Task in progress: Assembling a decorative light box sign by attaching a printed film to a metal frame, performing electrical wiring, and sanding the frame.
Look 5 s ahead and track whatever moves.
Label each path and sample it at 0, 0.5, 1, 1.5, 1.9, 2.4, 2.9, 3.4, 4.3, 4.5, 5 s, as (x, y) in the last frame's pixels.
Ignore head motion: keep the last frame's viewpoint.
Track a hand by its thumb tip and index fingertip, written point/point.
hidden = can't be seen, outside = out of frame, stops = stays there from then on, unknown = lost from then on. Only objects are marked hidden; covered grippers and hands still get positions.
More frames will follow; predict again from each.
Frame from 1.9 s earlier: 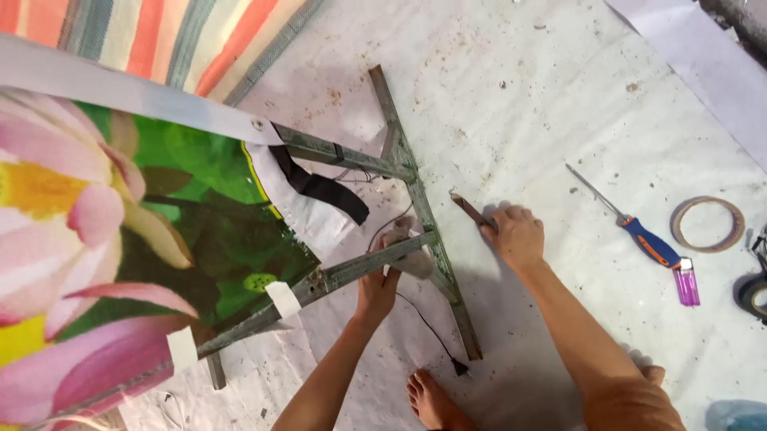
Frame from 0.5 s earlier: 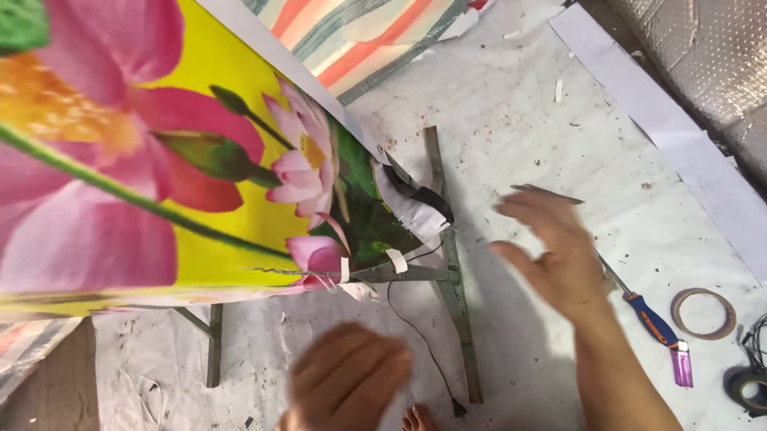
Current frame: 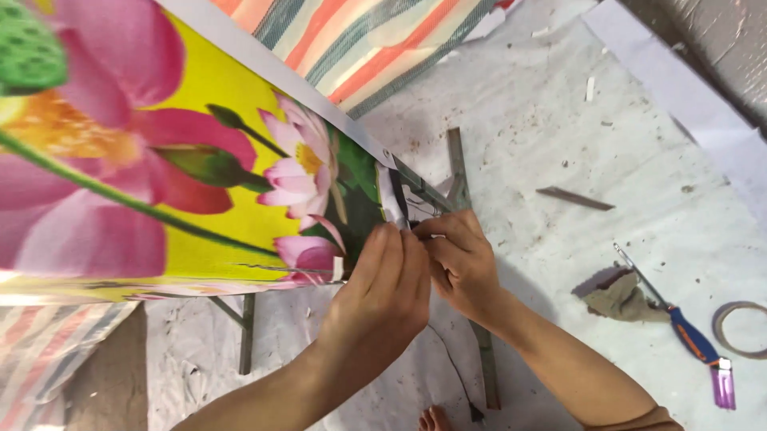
black tape strip: (399, 201) (393, 219) (389, 223) (452, 148) hidden hidden hidden hidden hidden hidden hidden
lotus printed film: (174, 168) (176, 177) (170, 185) (165, 187) (165, 188) (168, 180) (169, 174) (173, 175) (168, 176) (173, 175) (178, 168)
left hand: (403, 269)/(402, 235) (404, 273)/(400, 249) (391, 291)/(389, 250) (397, 286)/(401, 255) (387, 262)/(385, 239) (392, 266)/(394, 247) (364, 283)/(370, 249) (367, 287)/(376, 270) (367, 281)/(368, 268) (374, 298)/(380, 267) (370, 280)/(373, 259)
right hand: (419, 248)/(415, 251) (423, 256)/(420, 235) (431, 237)/(430, 240) (512, 153)/(519, 140) (408, 276)/(418, 249) (400, 259)/(404, 260) (389, 263)/(387, 262) (367, 314)/(393, 281) (385, 281)/(393, 287) (385, 312)/(394, 312) (391, 289)/(402, 269)

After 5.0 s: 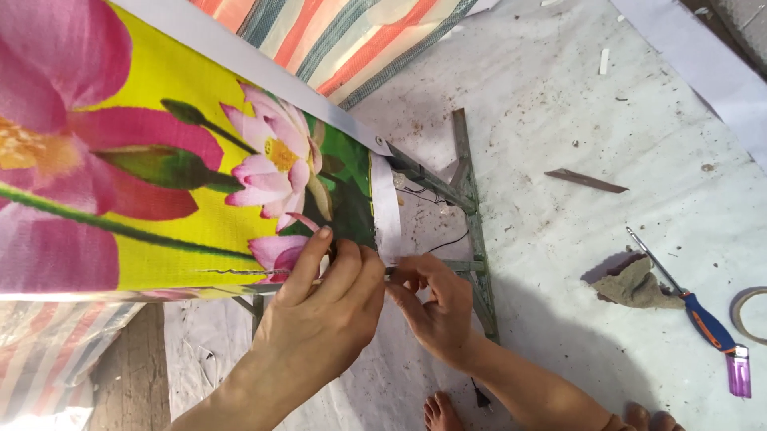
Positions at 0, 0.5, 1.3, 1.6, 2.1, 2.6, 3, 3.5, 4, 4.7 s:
blue and orange screwdriver: (688, 298) (688, 298) (688, 298) (688, 298) (688, 298) (688, 298) (653, 262) (575, 264) (634, 302) (587, 339)
lotus printed film: (180, 165) (179, 167) (177, 181) (180, 198) (180, 201) (186, 207) (175, 191) (184, 170) (184, 173) (197, 189)
left hand: (360, 282)/(363, 260) (362, 276)/(366, 260) (368, 274)/(372, 266) (377, 275)/(378, 263) (363, 289)/(371, 261) (364, 275)/(369, 256) (367, 280)/(368, 264) (370, 282)/(374, 258) (369, 280)/(390, 259) (380, 286)/(398, 255)
right hand: (385, 288)/(395, 268) (384, 286)/(384, 272) (386, 284)/(392, 283) (384, 289)/(392, 270) (549, 178)/(541, 170) (636, 232)/(634, 232) (647, 261)/(648, 264) (534, 251)/(524, 243) (638, 319)/(642, 307) (396, 275)/(402, 277)

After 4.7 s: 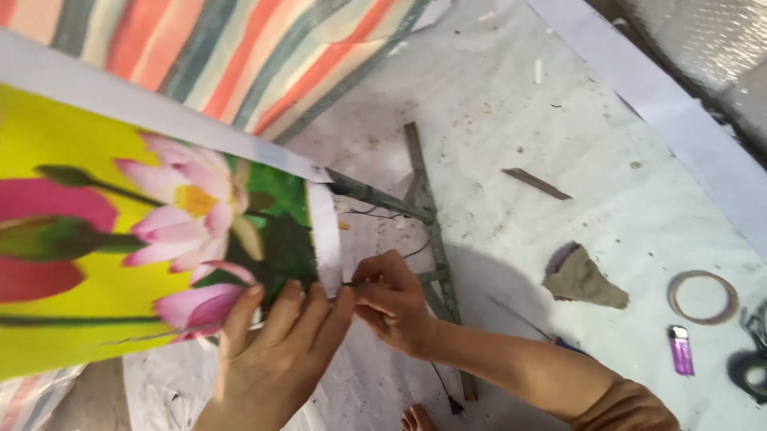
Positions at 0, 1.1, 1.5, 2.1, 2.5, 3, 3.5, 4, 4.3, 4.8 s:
grey-brown rag: (582, 279) (582, 279) (562, 274) (560, 303) stops
lotus printed film: (132, 227) (241, 230) (241, 230) (121, 209) (105, 217) (103, 216) (91, 222) (85, 232) (85, 227) (85, 223)
left hand: (324, 315)/(338, 282) (410, 366)/(419, 345) (409, 362)/(420, 339) (345, 342)/(342, 344) (342, 327)/(345, 318) (283, 327)/(303, 302) (270, 330)/(284, 296) (281, 329)/(285, 295) (279, 333)/(288, 300) (289, 320)/(290, 301)
right hand: (345, 299)/(351, 300) (612, 272)/(616, 256) (579, 281)/(573, 264) (360, 262)/(351, 265) (355, 267)/(356, 280) (367, 268)/(353, 269) (360, 298)/(372, 282) (296, 321)/(310, 302) (292, 330)/(307, 303) (311, 309)/(306, 308)

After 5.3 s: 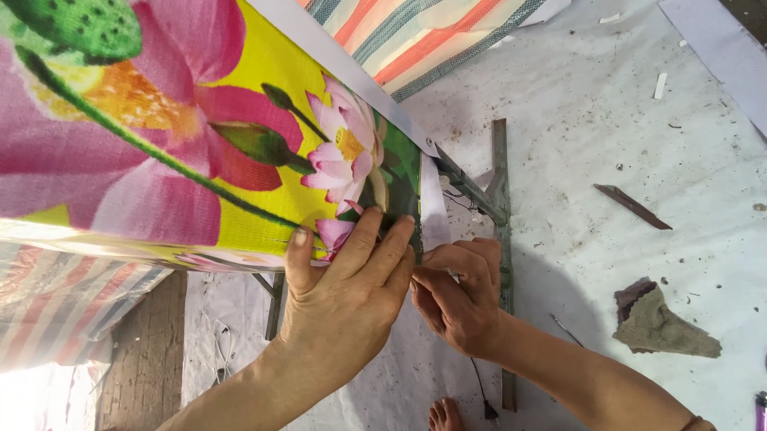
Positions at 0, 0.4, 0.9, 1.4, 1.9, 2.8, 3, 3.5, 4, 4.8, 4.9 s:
small white tape piece: hidden hidden hidden (416, 262) (416, 270) (433, 319) (442, 326) (449, 306) (447, 279) (455, 273) (465, 254)
lotus printed film: (228, 141) (229, 139) (236, 137) (223, 148) (223, 148) (223, 148) (223, 148) (223, 148) (222, 141) (215, 136) (215, 131)
left hand: (388, 276)/(399, 241) (388, 276)/(398, 247) (400, 267)/(408, 249) (406, 265)/(405, 275) (417, 280)/(407, 300) (404, 316)/(426, 311) (428, 334)/(431, 326) (452, 323)/(449, 303) (392, 278)/(399, 250) (398, 268)/(411, 242) (417, 269)/(425, 235)
right hand: (412, 270)/(410, 272) (410, 274)/(410, 272) (428, 274)/(425, 276) (419, 275)/(416, 274) (416, 282)/(415, 279) (443, 311)/(439, 319) (452, 312)/(445, 327) (458, 315)/(461, 311) (454, 290)/(461, 286) (465, 274)/(469, 272) (482, 256)/(481, 259)

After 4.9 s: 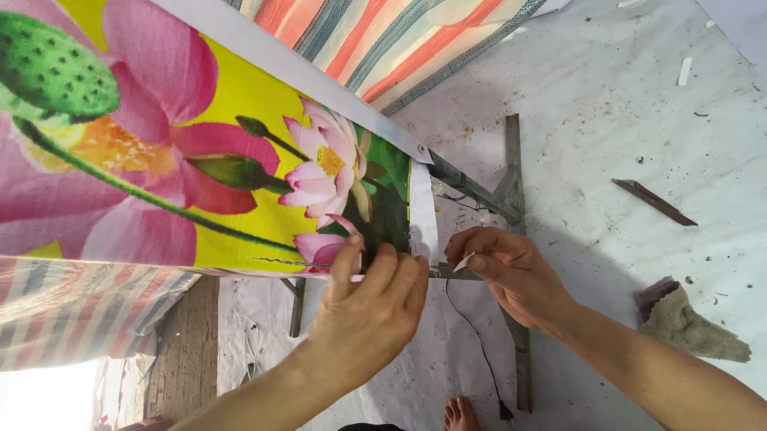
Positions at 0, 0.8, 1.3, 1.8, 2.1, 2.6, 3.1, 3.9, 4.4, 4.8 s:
small white tape piece: (464, 262) (482, 264) (476, 276) (417, 283) (407, 286) (409, 283) (395, 283) hidden hidden hidden
left hand: (407, 281)/(414, 249) (443, 274)/(442, 249) (371, 286)/(385, 252) (379, 286)/(384, 259) (380, 290)/(383, 275) (385, 281)/(384, 274) (370, 290)/(379, 272) (377, 280)/(377, 281) (378, 280)/(381, 280) (390, 272)/(392, 275)
right hand: (473, 267)/(474, 269) (492, 267)/(492, 266) (475, 284)/(475, 279) (423, 296)/(428, 293) (408, 296)/(417, 292) (411, 289)/(416, 285) (395, 286)/(404, 283) (397, 281)/(402, 278) (395, 273)/(401, 273) (399, 270)/(418, 237)

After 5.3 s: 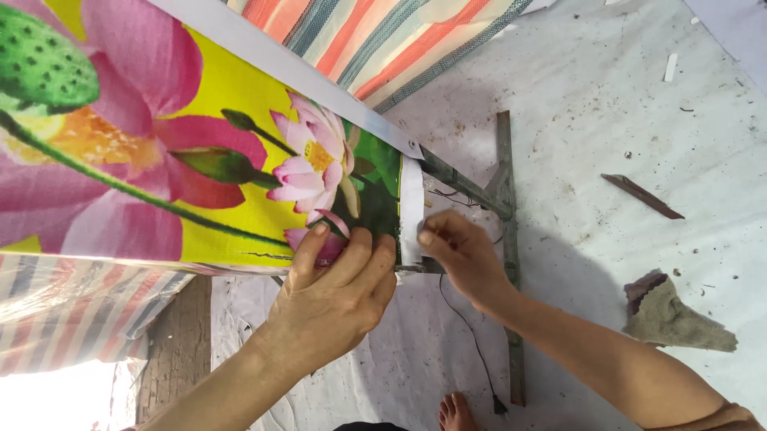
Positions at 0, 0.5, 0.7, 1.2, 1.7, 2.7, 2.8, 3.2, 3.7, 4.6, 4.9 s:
lotus printed film: (198, 159) (200, 158) (199, 158) (218, 164) (221, 167) (216, 167) (221, 163) (232, 156) (232, 155) (234, 146) (229, 155)
left hand: (373, 272)/(377, 263) (364, 280)/(371, 275) (392, 287)/(381, 269) (404, 273)/(402, 267) (411, 275)/(409, 262) (415, 285)/(406, 262) (412, 282)/(399, 260) (413, 276)/(414, 264) (408, 275)/(408, 263) (433, 296)/(432, 279) (465, 316)/(482, 301)
right hand: (422, 240)/(422, 240) (396, 271)/(411, 263) (401, 276)/(412, 273) (392, 286)/(386, 267) (363, 286)/(377, 252) (344, 276)/(347, 263) (347, 276)/(346, 254) (412, 254)/(416, 247) (409, 262)/(414, 252) (445, 219)/(436, 233) (464, 171)/(452, 155)

